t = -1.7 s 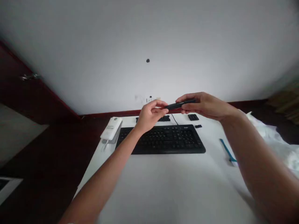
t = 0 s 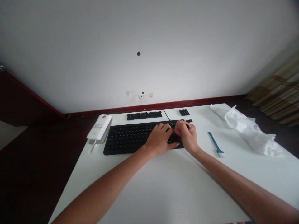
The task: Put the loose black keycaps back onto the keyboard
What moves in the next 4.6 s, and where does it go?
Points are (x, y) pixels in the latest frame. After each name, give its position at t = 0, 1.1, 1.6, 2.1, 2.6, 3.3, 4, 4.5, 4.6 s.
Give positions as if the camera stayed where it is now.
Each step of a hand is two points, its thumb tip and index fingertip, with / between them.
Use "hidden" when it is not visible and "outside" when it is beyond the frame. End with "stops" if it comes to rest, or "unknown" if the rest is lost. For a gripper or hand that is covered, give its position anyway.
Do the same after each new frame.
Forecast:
black handheld tool: (184, 128) (205, 114) (198, 118) (196, 119) (197, 118) (190, 129) stops
black keycap: (188, 121) (188, 121) (188, 121) (188, 121) (189, 119) (182, 136) stops
left hand: (178, 144)/(173, 135) (178, 144)/(179, 138) (178, 143)/(179, 138) (178, 143)/(179, 137) (178, 143)/(180, 134) (178, 143)/(175, 139) stops
right hand: (178, 123)/(182, 133) (194, 110)/(201, 118) (192, 121)/(186, 116) (190, 122)/(185, 118) (190, 121)/(187, 117) (184, 137)/(182, 135) stops

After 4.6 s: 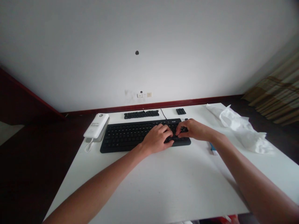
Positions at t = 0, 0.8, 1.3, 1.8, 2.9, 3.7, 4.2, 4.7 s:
black handheld tool: (185, 129) (187, 120) (185, 126) (182, 126) (193, 118) (196, 117) (194, 117) (188, 127)
black keycap: (186, 119) (186, 119) (186, 119) (186, 119) (186, 119) (186, 119) (184, 121) (180, 134)
right hand: (179, 135)/(177, 135) (183, 113)/(183, 119) (177, 117)/(187, 128) (174, 119)/(180, 130) (183, 113)/(190, 123) (188, 121)/(185, 116) (184, 123)/(184, 121) (183, 137)/(180, 133)

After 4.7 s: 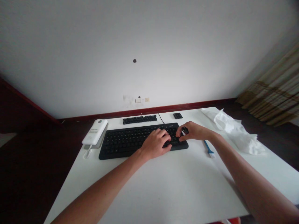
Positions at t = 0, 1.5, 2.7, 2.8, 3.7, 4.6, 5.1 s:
black handheld tool: (185, 131) (190, 122) (182, 129) (181, 130) (192, 119) (186, 123) (186, 122)
black keycap: (176, 118) (176, 118) (176, 118) (176, 118) (176, 118) (179, 122) (179, 124)
right hand: (180, 141)/(177, 137) (177, 123)/(186, 127) (173, 123)/(182, 133) (173, 125)/(181, 134) (183, 116)/(189, 123) (182, 124)/(179, 121) (181, 124)/(179, 123)

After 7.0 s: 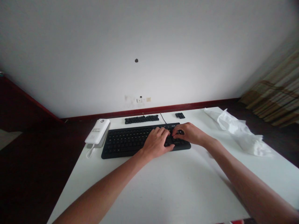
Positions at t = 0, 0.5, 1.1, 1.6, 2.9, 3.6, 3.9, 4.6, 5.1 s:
black handheld tool: (181, 133) (181, 132) (183, 126) (177, 127) (175, 129) (194, 117) (194, 118) (190, 120) (188, 121)
right hand: (174, 136)/(173, 136) (174, 136)/(174, 135) (177, 118)/(186, 127) (169, 120)/(178, 129) (168, 124)/(174, 133) (187, 116)/(186, 116) (190, 118)/(186, 116) (186, 121)/(183, 119) (183, 122)/(181, 118)

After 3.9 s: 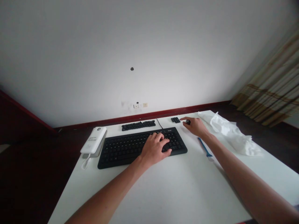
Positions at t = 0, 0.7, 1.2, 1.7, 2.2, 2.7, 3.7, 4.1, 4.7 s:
black handheld tool: (188, 122) (185, 124) (183, 125) (186, 124) (181, 132) (180, 134) (188, 128) (179, 132) (175, 132)
black keycap: (177, 122) (177, 123) (177, 124) (178, 126) (172, 138) (171, 139) hidden hidden hidden
right hand: (184, 122)/(181, 120) (181, 125)/(178, 123) (179, 126)/(177, 122) (178, 127)/(178, 125) (175, 139)/(172, 137) (174, 140)/(172, 138) (183, 116)/(192, 125) (173, 123)/(182, 131) (168, 126)/(176, 135)

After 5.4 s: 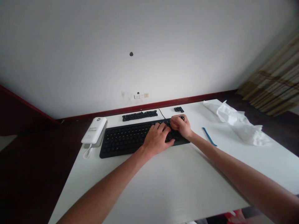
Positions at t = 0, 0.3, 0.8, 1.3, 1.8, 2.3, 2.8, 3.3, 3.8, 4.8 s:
black handheld tool: (179, 123) (179, 123) (193, 111) (191, 113) (190, 115) (190, 120) (185, 124) (186, 123) (185, 124) (193, 118)
black keycap: (183, 111) (183, 111) (183, 111) (184, 114) (183, 118) (182, 128) (179, 129) (179, 129) (179, 129) hidden
right hand: (171, 117)/(180, 125) (170, 119)/(177, 129) (188, 111)/(186, 108) (186, 115)/(184, 114) (184, 118)/(183, 117) (182, 128)/(181, 126) (181, 129)/(179, 129) (181, 129)/(178, 128) (181, 129)/(178, 129) (187, 110)/(197, 120)

